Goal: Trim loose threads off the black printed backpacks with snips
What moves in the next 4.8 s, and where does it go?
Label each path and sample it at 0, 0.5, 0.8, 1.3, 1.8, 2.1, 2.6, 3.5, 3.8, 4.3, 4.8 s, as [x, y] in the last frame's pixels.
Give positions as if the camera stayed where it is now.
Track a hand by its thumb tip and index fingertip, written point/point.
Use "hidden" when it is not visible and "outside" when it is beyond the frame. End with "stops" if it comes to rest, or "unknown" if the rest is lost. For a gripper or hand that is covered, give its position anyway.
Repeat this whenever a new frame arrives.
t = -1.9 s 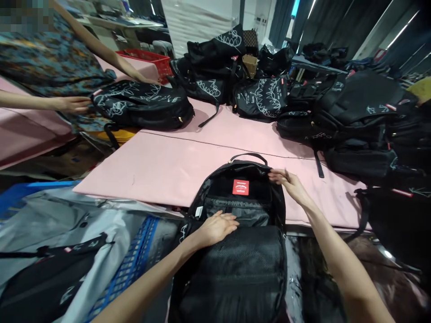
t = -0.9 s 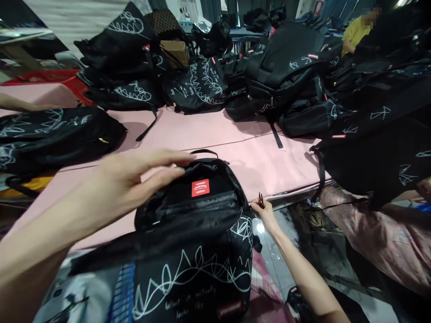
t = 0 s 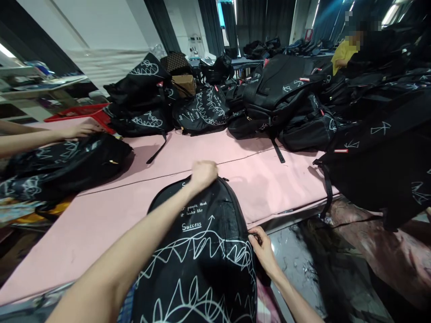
black backpack with white print: [195, 256] [191, 268] [187, 275] [187, 287] [184, 283] [177, 282] [187, 275] [202, 265] stops
small thread snips: [257, 238] [253, 234] [255, 238] [244, 257] outside outside [268, 246] [255, 231] [253, 229] [257, 227] [248, 215]
left hand: [216, 171]/[214, 175] [136, 238]/[135, 258] [134, 268]/[140, 271] [126, 289]/[135, 285] [122, 269]/[127, 271] [123, 238]/[132, 232] [246, 232]/[242, 230] [248, 221]/[244, 224] [250, 222]/[247, 225] [240, 215]/[230, 222] [235, 216]/[230, 224]
right hand: [250, 236]/[248, 235] [245, 234]/[245, 235] [247, 237]/[244, 234] [245, 258]/[232, 248] outside outside [264, 245]/[263, 241] [250, 232]/[248, 228] [246, 230]/[245, 228] [255, 231]/[253, 224] [245, 217]/[244, 215]

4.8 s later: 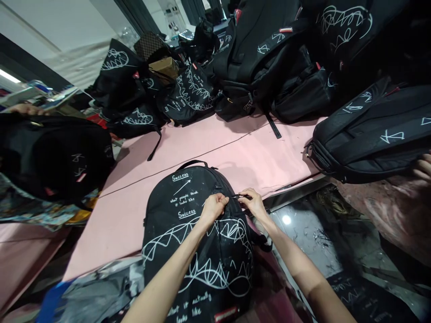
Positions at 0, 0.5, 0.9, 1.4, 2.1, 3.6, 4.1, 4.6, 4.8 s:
black backpack with white print: [197, 244] [196, 244] [196, 241] [195, 240] [194, 238] [192, 244] [181, 221] [205, 226] [186, 248]
small thread snips: [241, 196] [238, 196] [237, 184] [234, 186] [235, 180] [255, 221] [241, 193] [279, 202] [308, 247]
left hand: [228, 197]/[224, 206] [227, 198]/[224, 206] [226, 198]/[224, 206] [226, 198]/[224, 206] [222, 193]/[222, 199] [134, 263]/[154, 260] unknown
right hand: [239, 198]/[238, 196] [237, 198]/[236, 196] [234, 187]/[233, 185] [230, 188]/[228, 185] [230, 181]/[229, 180] [246, 221]/[249, 221] [231, 194]/[233, 198] [271, 203]/[273, 200] [301, 242]/[300, 235]

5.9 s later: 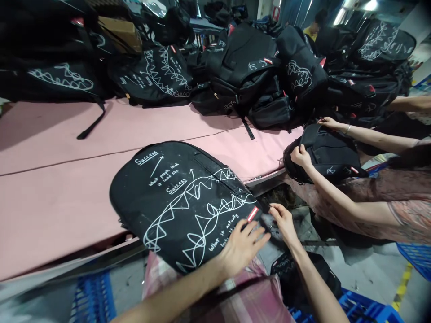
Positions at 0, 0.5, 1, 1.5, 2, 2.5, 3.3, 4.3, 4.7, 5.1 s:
black backpack with white print: [182, 206] [162, 221] [163, 222] [163, 224] [163, 225] [162, 225] [160, 225] [162, 227] [161, 229] [159, 230]
small thread snips: [275, 211] [239, 233] [237, 246] [233, 248] [234, 250] [223, 261] [213, 267] [230, 260] [228, 266] [227, 268]
left hand: [257, 236]/[270, 232] [190, 268]/[194, 265] [199, 270]/[198, 277] [200, 272]/[202, 280] [197, 271]/[201, 278] [198, 271]/[202, 277] [194, 274]/[199, 279] [193, 277]/[196, 282] stops
right hand: [270, 209]/[268, 207] [239, 238]/[236, 235] [237, 251]/[234, 250] [234, 254]/[230, 251] [234, 254]/[231, 253] [223, 261]/[221, 258] [212, 268]/[213, 265] [232, 264]/[228, 260] [229, 268]/[225, 265] [230, 268]/[225, 264]

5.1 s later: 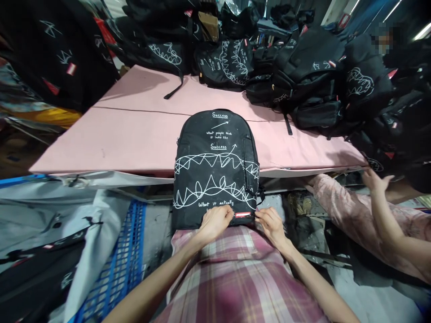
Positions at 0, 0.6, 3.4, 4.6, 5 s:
black backpack with white print: [216, 170] [215, 174] [211, 164] [224, 167] [227, 164]
small thread snips: [256, 218] [245, 217] hidden [242, 198] [253, 210]
left hand: [231, 212]/[230, 219] [230, 211]/[230, 217] [183, 135]/[182, 139] [232, 159]/[244, 142] [230, 200]/[229, 192]
right hand: [258, 219]/[254, 215] [247, 219]/[243, 215] [309, 181]/[306, 179] [238, 197]/[238, 204] [244, 202]/[241, 203]

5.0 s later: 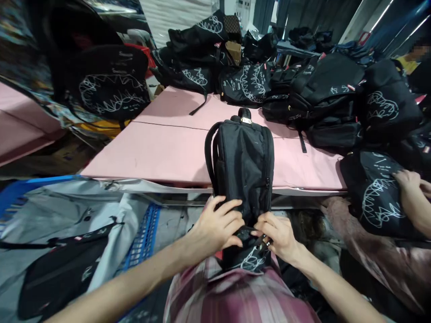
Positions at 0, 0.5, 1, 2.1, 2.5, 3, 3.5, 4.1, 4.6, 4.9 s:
black backpack with white print: [242, 190] [245, 188] [247, 185] [233, 177] [228, 191] [233, 191] [241, 191] [252, 190] [259, 189] [258, 192]
small thread snips: [265, 241] [267, 255] [272, 246] [266, 224] [250, 209] [239, 211] [257, 228] [269, 257] [275, 244] [265, 221]
left hand: [243, 229]/[243, 220] [229, 245]/[240, 249] [233, 239]/[239, 241] [198, 155]/[198, 151] [234, 172]/[249, 157] [233, 192]/[259, 177] [245, 184]/[267, 178] [249, 235]/[249, 229] [247, 226]/[239, 239] [246, 145]/[241, 141]
right hand: [257, 231]/[254, 231] [261, 244]/[255, 250] [264, 237]/[252, 244] [265, 219]/[240, 211] [255, 207]/[232, 192] [250, 211]/[240, 207] [259, 227]/[246, 226] [263, 245]/[254, 239] [267, 232]/[264, 231] [270, 214]/[261, 213]

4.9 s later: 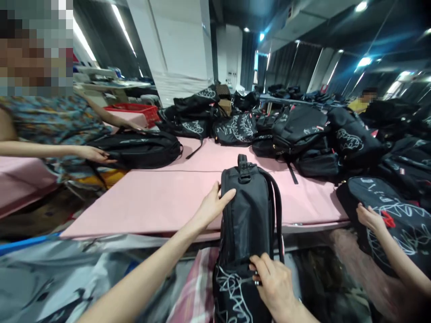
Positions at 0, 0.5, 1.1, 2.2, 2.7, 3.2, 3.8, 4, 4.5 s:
black backpack with white print: [246, 242] [266, 203] [255, 195] [248, 199] [244, 198] [246, 202] [253, 199] [259, 199] [255, 200]
small thread snips: [257, 278] [282, 291] [295, 208] [276, 184] [274, 187] [256, 180] [277, 170] [284, 175] [305, 161]
left hand: [231, 195]/[228, 189] [244, 208]/[239, 217] [243, 196]/[242, 192] [235, 163]/[236, 174] [233, 170]/[233, 177] [230, 167]/[232, 178] [262, 145]/[267, 143] [276, 152]/[275, 158] [250, 126]/[247, 133]
right hand: [263, 267]/[253, 267] [278, 282]/[271, 280] [286, 199]/[273, 190] [271, 183]/[270, 179] [264, 182]/[263, 180] [255, 179]/[255, 179] [272, 174]/[278, 169] [290, 174]/[283, 169] [302, 160]/[300, 163]

